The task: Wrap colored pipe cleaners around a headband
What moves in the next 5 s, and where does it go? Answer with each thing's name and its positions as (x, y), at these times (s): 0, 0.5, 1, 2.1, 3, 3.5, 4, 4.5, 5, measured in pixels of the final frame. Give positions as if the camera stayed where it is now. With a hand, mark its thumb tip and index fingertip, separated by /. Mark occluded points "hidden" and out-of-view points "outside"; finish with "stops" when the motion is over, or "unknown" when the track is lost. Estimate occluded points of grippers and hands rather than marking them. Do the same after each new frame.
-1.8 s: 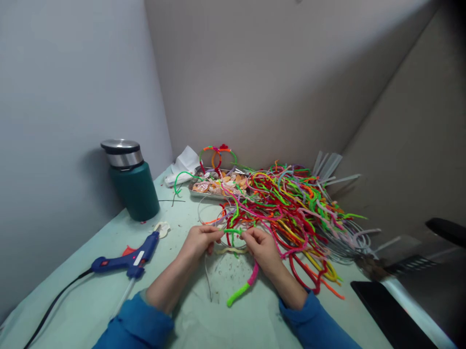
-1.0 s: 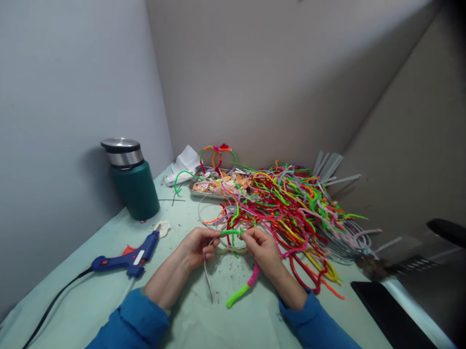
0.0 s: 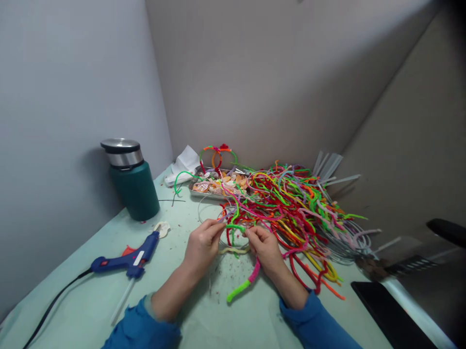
left hand: (224, 232)/(231, 227) (227, 231)/(224, 237) (227, 231)/(224, 231) (223, 234)/(225, 232) (225, 233)/(224, 236) (224, 230)/(224, 238) (219, 238)/(220, 244) stops

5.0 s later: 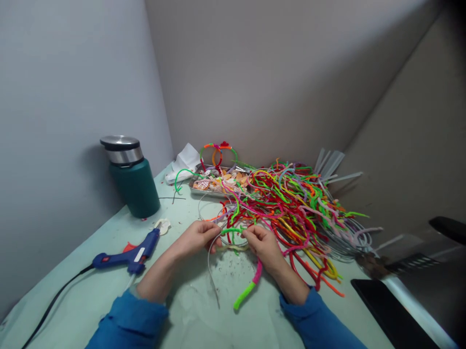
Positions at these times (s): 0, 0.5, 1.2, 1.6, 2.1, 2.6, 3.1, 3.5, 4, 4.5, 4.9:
headband wrapped in green and pink pipe cleaners: (236, 230) (235, 233) (236, 231) (231, 224) (229, 223) (235, 231) (238, 243) (237, 242) (237, 249) (231, 248) (231, 248)
cream pipe cleaner: (234, 247) (234, 247) (234, 247) (234, 247) (234, 247) (234, 247) (233, 249) (244, 242) (261, 223) (227, 226) (227, 224)
left hand: (227, 230)/(222, 242) (226, 234)/(219, 249) (226, 233)/(221, 243) (221, 225)/(215, 232) (217, 224)/(213, 230) (223, 230)/(219, 236) (226, 236)/(220, 242) (228, 235)/(223, 243) (228, 243)/(226, 251) (230, 233)/(233, 237) (203, 208)/(207, 206)
right hand: (243, 232)/(246, 241) (242, 233)/(247, 243) (242, 233)/(246, 242) (267, 219)/(257, 222) (280, 238)/(274, 243) (273, 249)/(268, 246) (246, 249)/(245, 251) (260, 230)/(255, 234) (263, 230)/(260, 234) (229, 239)/(224, 244) (245, 229)/(241, 230)

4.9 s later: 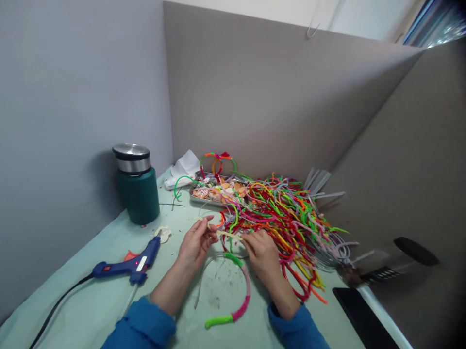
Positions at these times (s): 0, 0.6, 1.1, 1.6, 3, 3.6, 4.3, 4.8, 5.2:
cream pipe cleaner: (226, 234) (215, 231) (214, 233) (210, 224) (212, 229) (202, 222) (206, 226) (212, 226) (213, 228)
left hand: (208, 219)/(211, 217) (194, 214)/(196, 212) (221, 228)/(223, 235) (221, 226)/(225, 232) (234, 245)/(233, 248) (227, 240)/(222, 249) (228, 246)/(221, 259) (228, 248)/(223, 258) (231, 245)/(224, 256)
right hand: (244, 240)/(241, 241) (242, 245)/(236, 253) (237, 249)/(234, 250) (235, 248)/(232, 258) (234, 248)/(234, 259) (234, 256)/(232, 258) (234, 254)/(231, 254) (231, 255)/(230, 257) (232, 256)/(232, 259)

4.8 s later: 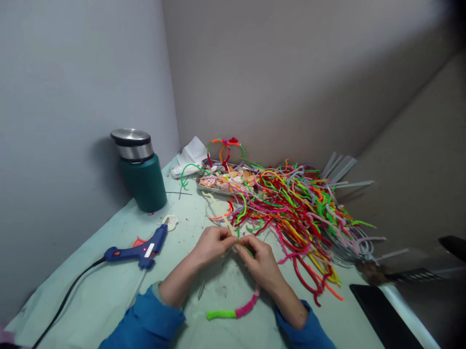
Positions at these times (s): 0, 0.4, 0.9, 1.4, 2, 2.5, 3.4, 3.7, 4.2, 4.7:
headband wrapped in green and pink pipe cleaners: (245, 249) (245, 248) (249, 250) (252, 252) (251, 248) (249, 247) (251, 253) (243, 239) (248, 241) (248, 245)
cream pipe cleaner: (219, 216) (220, 218) (255, 194) (235, 207) (232, 217) (230, 225) (222, 250) (222, 257) (227, 263) (225, 266)
left hand: (236, 239)/(230, 249) (238, 236)/(231, 247) (233, 235)/(247, 234) (240, 243)/(247, 245) (242, 248)/(242, 249) (244, 246)/(238, 251) (240, 247)/(236, 257) (237, 235)/(230, 245) (241, 241)/(236, 251) (242, 250)/(240, 259)
right hand: (238, 246)/(237, 248) (240, 247)/(240, 250) (244, 248)/(245, 252) (246, 251)/(246, 255) (248, 248)/(247, 252) (246, 250)/(241, 250) (249, 201)/(249, 194) (237, 239)/(233, 238) (242, 241)/(237, 239) (241, 243)/(238, 245)

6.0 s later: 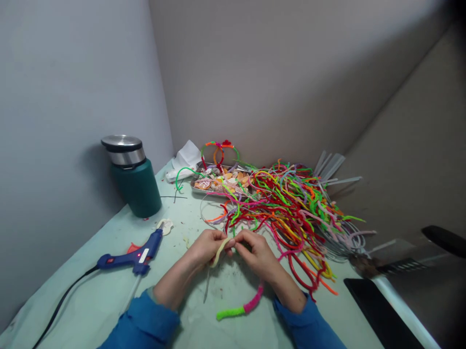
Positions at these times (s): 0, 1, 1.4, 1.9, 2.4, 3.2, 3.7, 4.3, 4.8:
cream pipe cleaner: (215, 264) (213, 266) (214, 257) (212, 238) (210, 208) (207, 232) (213, 222) (199, 221) (192, 237)
left hand: (238, 239)/(230, 248) (233, 229)/(229, 250) (229, 226)/(231, 238) (223, 220)/(228, 226) (211, 224)/(212, 210) (231, 241)/(239, 241) (230, 241)/(236, 243) stops
right hand: (237, 243)/(232, 248) (237, 242)/(233, 246) (239, 240)/(237, 245) (243, 237)/(242, 240) (238, 241)/(237, 245) (236, 240)/(234, 243) stops

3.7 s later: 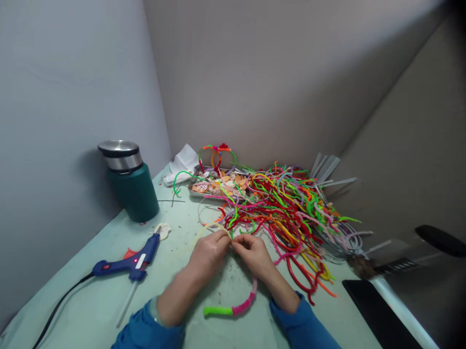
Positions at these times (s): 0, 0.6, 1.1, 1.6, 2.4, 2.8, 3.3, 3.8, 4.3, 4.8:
cream pipe cleaner: (210, 226) (196, 225) (189, 242) (202, 235) (202, 259) (210, 270) (211, 266) (210, 262) (210, 254) (208, 247)
left hand: (227, 245)/(233, 246) (226, 244)/(232, 247) (226, 243)/(230, 245) (229, 246)/(226, 253) (226, 251)/(228, 256) (226, 248)/(228, 247) (232, 243)/(223, 251) (228, 231)/(220, 246) (224, 227)/(228, 240) (219, 230)/(227, 232)

